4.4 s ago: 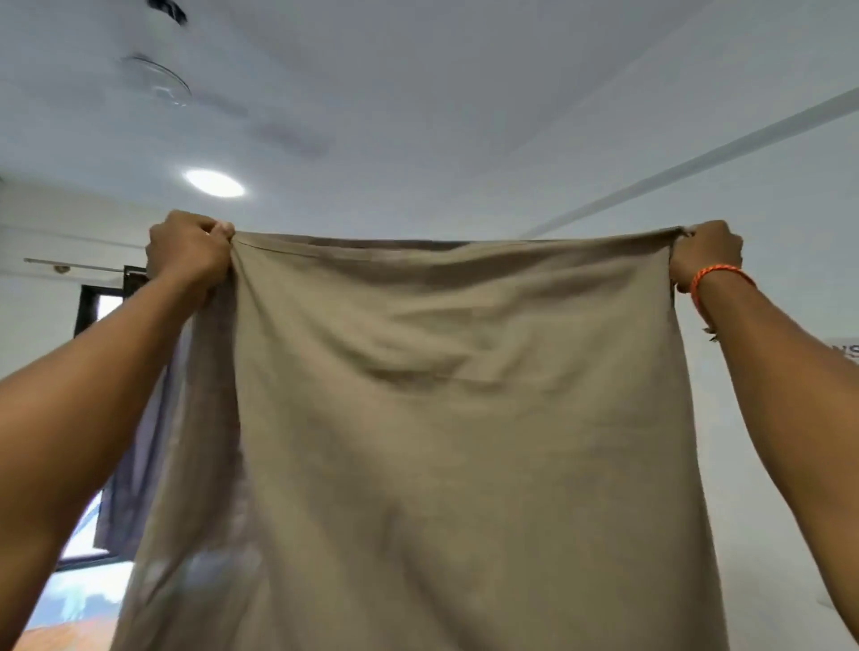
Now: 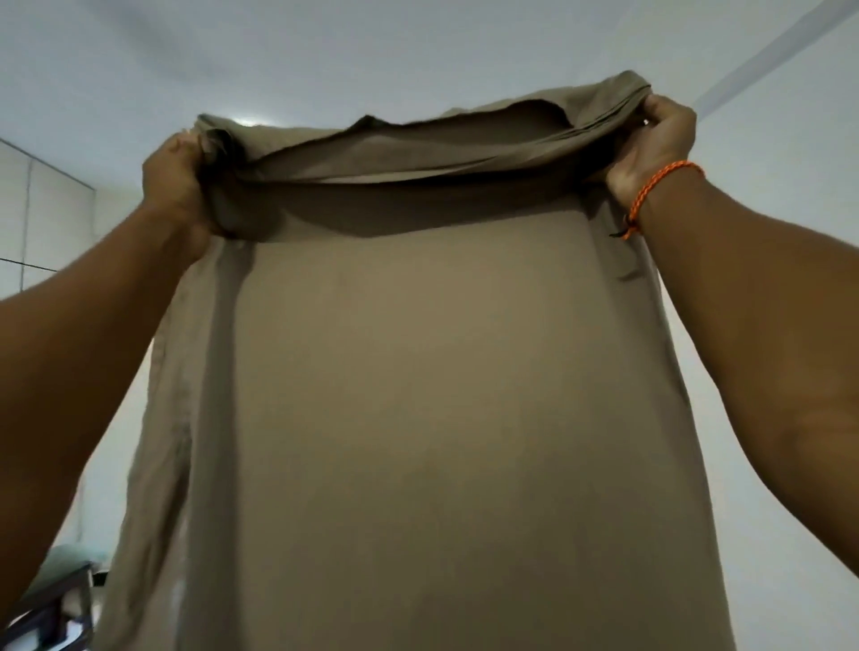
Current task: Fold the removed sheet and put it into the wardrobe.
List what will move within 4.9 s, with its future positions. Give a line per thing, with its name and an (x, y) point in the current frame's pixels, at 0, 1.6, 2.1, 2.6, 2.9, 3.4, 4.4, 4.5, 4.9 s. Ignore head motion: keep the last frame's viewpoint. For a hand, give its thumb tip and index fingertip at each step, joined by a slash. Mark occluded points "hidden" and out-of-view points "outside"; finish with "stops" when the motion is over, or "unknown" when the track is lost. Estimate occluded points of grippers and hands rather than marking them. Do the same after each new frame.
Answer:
taupe bed sheet: (429, 389) (429, 644) outside outside outside outside hidden hidden hidden
left hand: (209, 151)/(214, 157) (289, 473)/(295, 472) unknown
right hand: (635, 102)/(612, 97) (522, 442)/(507, 436) unknown

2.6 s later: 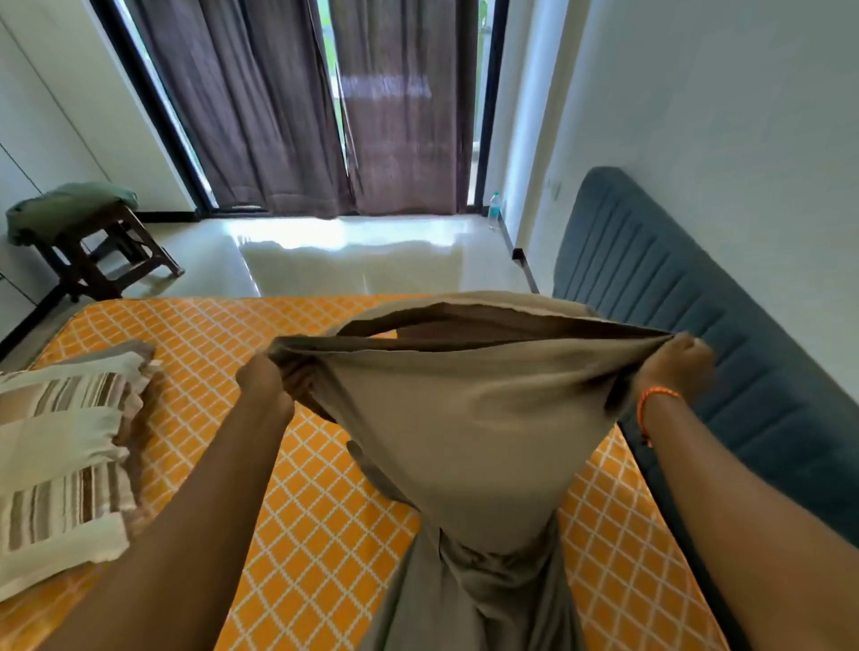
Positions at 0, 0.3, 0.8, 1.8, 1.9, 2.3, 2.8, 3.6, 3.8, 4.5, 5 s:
taupe bed sheet: (476, 463) (476, 542) outside outside outside outside (430, 621) (430, 621) (430, 621) (468, 631) (467, 638)
left hand: (273, 358)/(291, 349) (254, 495)/(263, 488) outside outside outside outside outside outside outside outside outside
right hand: (691, 341)/(674, 349) (734, 528)/(713, 529) outside outside outside outside outside outside outside outside outside

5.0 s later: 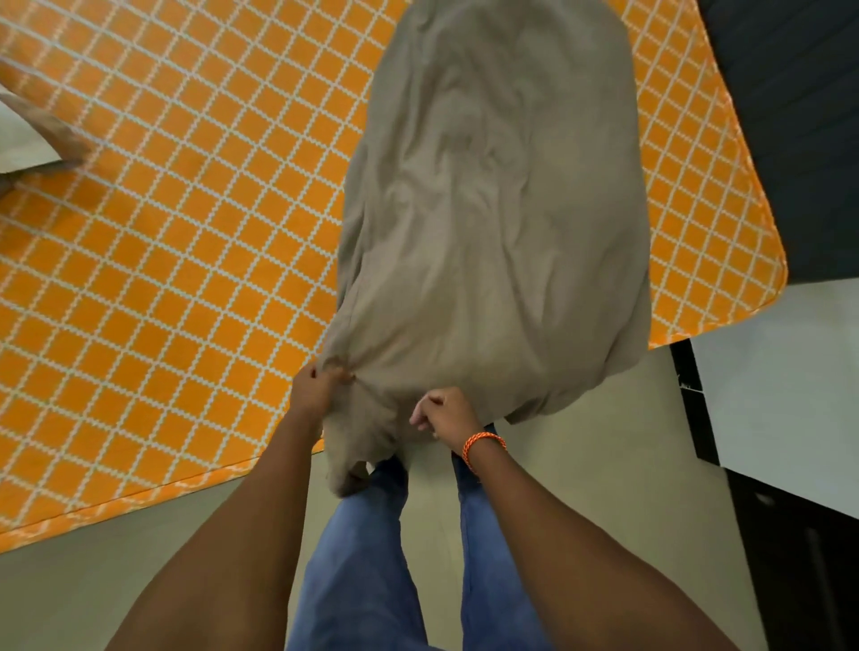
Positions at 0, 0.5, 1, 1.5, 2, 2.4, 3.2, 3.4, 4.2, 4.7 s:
taupe bed sheet: (483, 235) (472, 227) (452, 245) (449, 253) (448, 264) (449, 139) (448, 250) (440, 256) (440, 278) (439, 311)
left hand: (351, 374)/(340, 376) (418, 264)/(385, 250) (457, 213)/(409, 231) (445, 219)/(455, 219) (430, 43)/(436, 65) outside (381, 190)/(373, 209) (398, 175)/(385, 196) (437, 144)/(436, 122) (426, 197)/(386, 163)
right hand: (428, 410)/(417, 424) (547, 286)/(537, 281) (605, 219)/(641, 224) (582, 221)/(567, 231) (679, 50)/(653, 47) outside (620, 221)/(620, 227) (599, 193)/(608, 203) (527, 161)/(525, 129) (540, 208)/(538, 134)

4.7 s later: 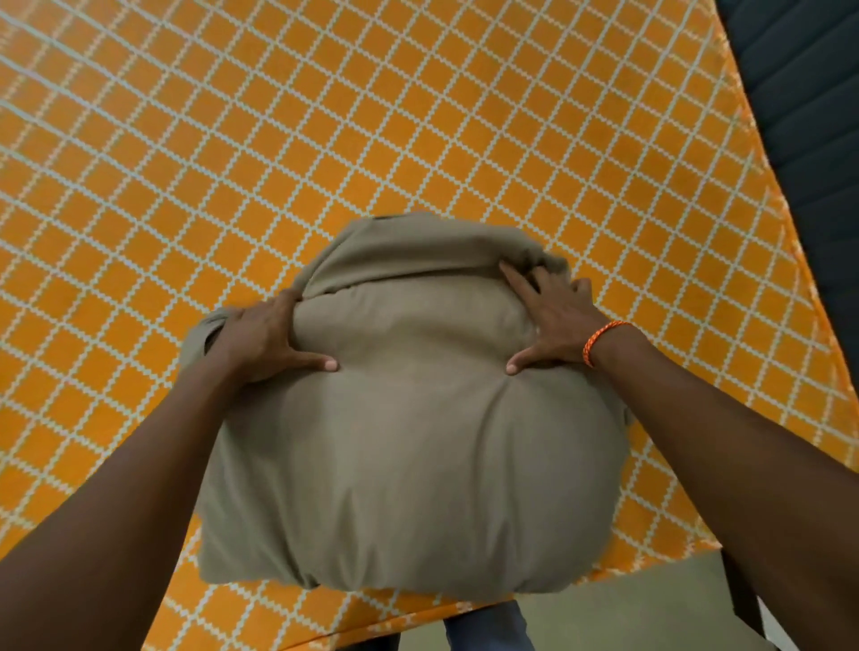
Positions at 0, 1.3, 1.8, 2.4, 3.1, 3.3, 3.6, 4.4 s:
taupe bed sheet: (416, 409) (418, 469) (421, 461) (417, 462) (402, 465) (415, 453) (414, 448) (412, 437)
left hand: (339, 361)/(305, 298) (285, 352)/(249, 411) (277, 388)/(241, 368) (283, 417)/(274, 424) (300, 449)/(294, 444) (292, 432)/(272, 432) (315, 408)/(280, 363) (314, 391)/(286, 344)
right hand: (504, 369)/(508, 264) (393, 379)/(413, 344) (520, 409)/(586, 358) (566, 388)/(569, 399) (509, 421)/(540, 404) (532, 413)/(607, 405) (501, 384)/(553, 354) (494, 358)/(506, 318)

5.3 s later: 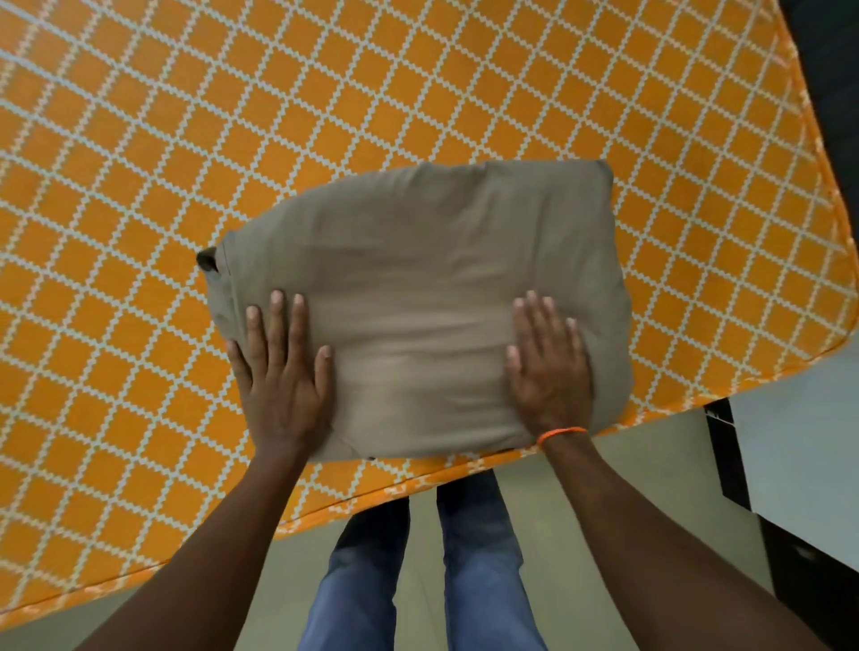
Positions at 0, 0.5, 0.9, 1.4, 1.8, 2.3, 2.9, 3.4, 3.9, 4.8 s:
taupe bed sheet: (423, 311) (424, 311) (421, 319) (371, 375) outside hidden hidden hidden hidden hidden
left hand: (322, 350)/(291, 303) (333, 290)/(221, 288) (321, 299)/(324, 303) (172, 339)/(216, 328) outside unknown
right hand: (519, 347)/(528, 302) (529, 280)/(611, 254) (515, 280)/(534, 267) (547, 306)/(564, 280) (508, 576)/(539, 451) unknown

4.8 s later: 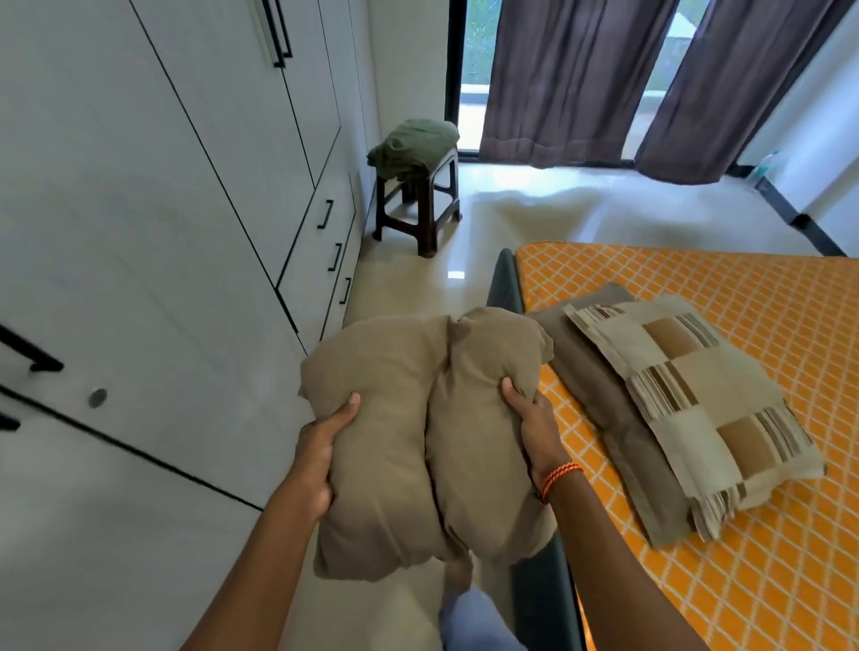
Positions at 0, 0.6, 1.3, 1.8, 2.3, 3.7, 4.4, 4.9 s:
taupe bed sheet: (427, 440) (404, 205) (345, 103) (338, 74) (350, 79) (433, 71) outside outside
white wardrobe door with black handle: (309, 81) (309, 81) (309, 81) outside outside outside stops
left hand: (366, 397)/(366, 410) (365, 169)/(361, 202) (313, 70)/(311, 107) (313, 60)/(319, 78) (325, 63)/(329, 85) (414, 46)/(410, 71) outside unknown
right hand: (500, 376)/(501, 374) (442, 155)/(443, 166) (333, 58)/(334, 45) (282, 26)/(299, 48) (298, 36)/(309, 51) (430, 44)/(432, 42) outside outside

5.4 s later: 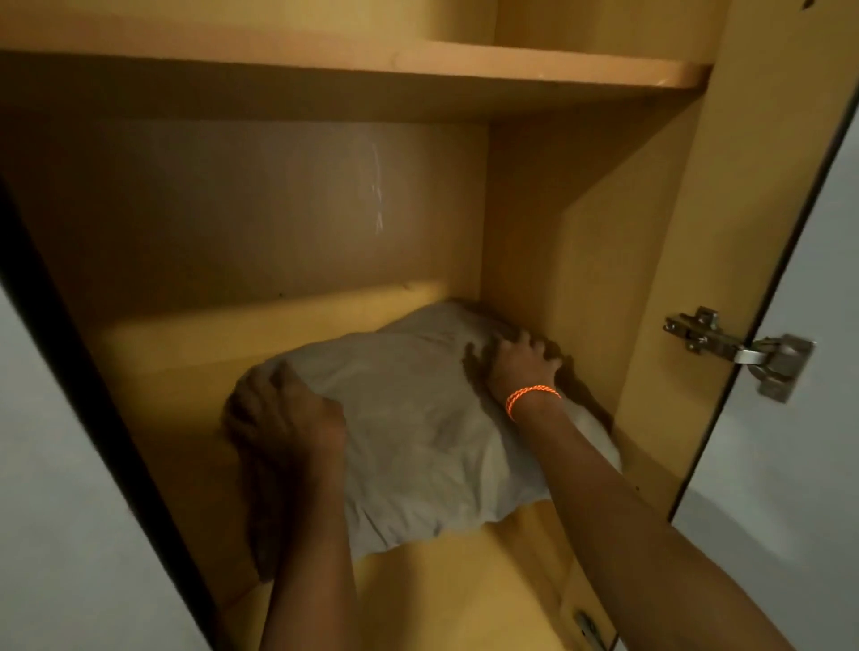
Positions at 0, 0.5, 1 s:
taupe bed sheet: (416, 430) (419, 433) (414, 403)
left hand: (313, 410)/(282, 385) (396, 403)/(379, 379) (385, 391)/(376, 371)
right hand: (485, 356)/(497, 349) (434, 394)/(446, 372) (432, 384)/(446, 382)

